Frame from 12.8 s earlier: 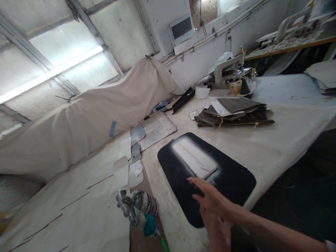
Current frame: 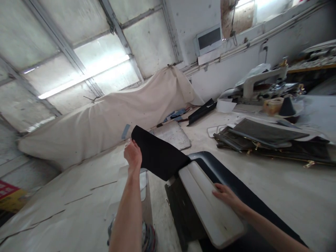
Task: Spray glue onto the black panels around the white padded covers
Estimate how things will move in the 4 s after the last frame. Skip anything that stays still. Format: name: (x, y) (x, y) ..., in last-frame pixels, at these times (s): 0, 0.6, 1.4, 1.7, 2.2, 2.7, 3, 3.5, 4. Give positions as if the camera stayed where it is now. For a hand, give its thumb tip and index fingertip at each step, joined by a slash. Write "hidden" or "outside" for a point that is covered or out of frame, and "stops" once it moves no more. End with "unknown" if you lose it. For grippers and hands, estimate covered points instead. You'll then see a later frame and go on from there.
black notched panel: (158, 154) (158, 155) (157, 155) (158, 157) (163, 168) (184, 215) (187, 216) (189, 217) (190, 212)
white padded cover with olive fabric: (206, 203) (208, 190) (210, 190) (212, 188) (216, 186) stops
left hand: (133, 141)/(133, 141) (136, 142)/(135, 142) (136, 143)/(136, 143) (135, 146)/(136, 146) (144, 171)/(147, 167) outside/(219, 249) outside outside (195, 239)/(184, 222)
right hand: (212, 190)/(211, 191) (214, 179)/(213, 180) (217, 181)/(214, 175) (198, 191)/(194, 179) (215, 177)/(213, 181) (206, 181)/(205, 181) (198, 188)/(199, 185) (199, 187)/(199, 185) (200, 185)/(199, 182)

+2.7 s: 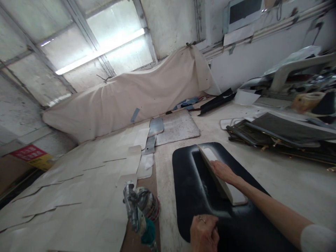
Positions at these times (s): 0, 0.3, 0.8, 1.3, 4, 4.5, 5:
black notched panel: (188, 193) (190, 194) (192, 195) (192, 191) (184, 153) stops
white padded cover with olive fabric: (220, 175) (217, 174) (218, 176) (220, 174) (216, 165) stops
left hand: (212, 229)/(220, 222) (227, 245)/(232, 238) outside/(232, 237) (196, 212)/(187, 198) unknown
right hand: (212, 167)/(211, 167) (204, 172)/(205, 170) (205, 172)/(205, 170) (206, 170)/(205, 167) (148, 160)/(148, 158) (190, 157)/(185, 152) outside

